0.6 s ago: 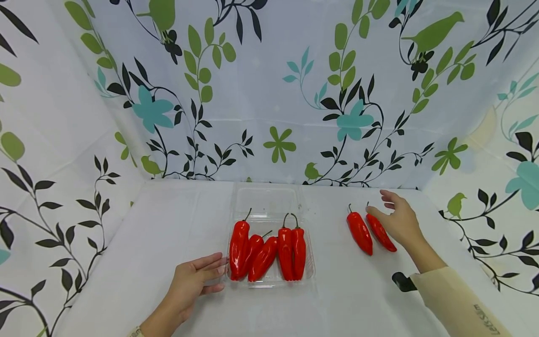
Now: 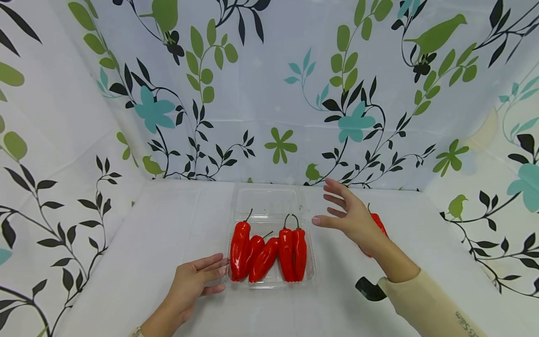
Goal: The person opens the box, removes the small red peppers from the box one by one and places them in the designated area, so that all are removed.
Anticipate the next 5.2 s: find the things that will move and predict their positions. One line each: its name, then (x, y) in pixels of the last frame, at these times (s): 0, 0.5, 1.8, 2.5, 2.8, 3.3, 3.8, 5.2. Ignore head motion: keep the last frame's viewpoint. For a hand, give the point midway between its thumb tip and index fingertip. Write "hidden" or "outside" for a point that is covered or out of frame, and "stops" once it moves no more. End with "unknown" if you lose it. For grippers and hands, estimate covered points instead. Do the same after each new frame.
small red pepper: (240, 250) (240, 250) (240, 250) (238, 251) (236, 251) (236, 250) (246, 245) (329, 209)
right hand: (314, 198) (273, 215) (242, 232) (234, 237) (231, 239) (231, 239) (241, 232) (326, 199)

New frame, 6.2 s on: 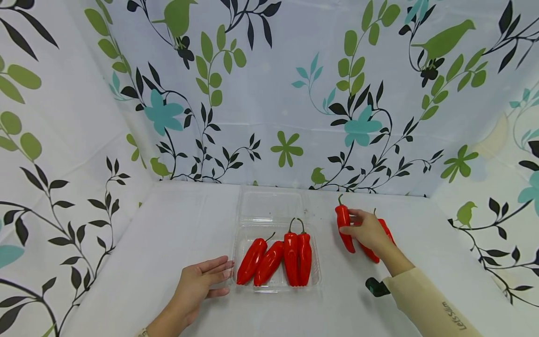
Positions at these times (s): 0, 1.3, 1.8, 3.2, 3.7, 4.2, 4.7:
small red pepper: (344, 227) (344, 235) (345, 236) (350, 238) stops
right hand: (339, 220) (340, 228) (340, 228) (306, 221) (295, 230) (289, 238) (280, 241)

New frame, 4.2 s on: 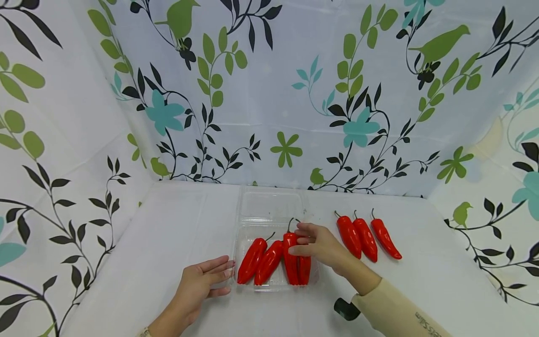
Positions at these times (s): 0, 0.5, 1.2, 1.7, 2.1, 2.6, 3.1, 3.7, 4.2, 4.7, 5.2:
small red pepper: (291, 257) (287, 259) (282, 260) (279, 258) (280, 255) (291, 251) (330, 234) (384, 217) (405, 228) (408, 242) (407, 243)
right hand: (289, 237) (280, 240) (272, 245) (272, 243) (278, 237) (292, 229) (331, 214) (383, 199) (398, 210) (399, 225) (398, 227)

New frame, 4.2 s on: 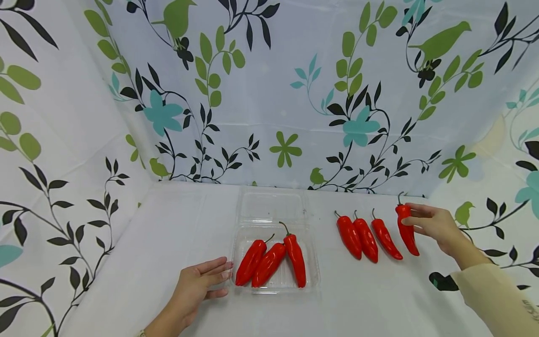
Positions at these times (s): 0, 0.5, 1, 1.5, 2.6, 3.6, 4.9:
small red pepper: (406, 228) (409, 242) (408, 243) (406, 241) stops
right hand: (399, 210) (400, 226) (399, 228) (395, 228) (394, 225) (346, 192) (284, 246)

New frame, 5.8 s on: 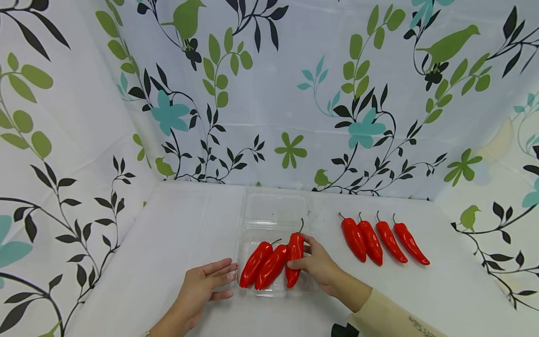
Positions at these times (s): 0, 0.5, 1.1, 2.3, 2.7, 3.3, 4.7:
small red pepper: (295, 259) (298, 256) (310, 245) (358, 261) (360, 280) (368, 288) (371, 287)
right hand: (289, 249) (293, 246) (306, 232) (352, 246) (351, 265) (356, 275) (363, 277)

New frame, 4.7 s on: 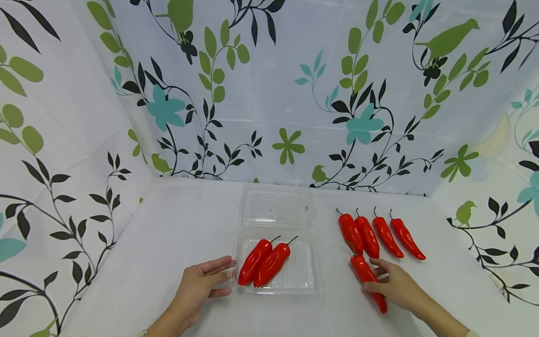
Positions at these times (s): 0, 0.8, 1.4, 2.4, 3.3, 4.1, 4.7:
small red pepper: (368, 283) (358, 292) (348, 275) stops
right hand: (360, 272) (359, 271) (333, 248) (300, 236) (287, 242) (279, 244) (276, 247)

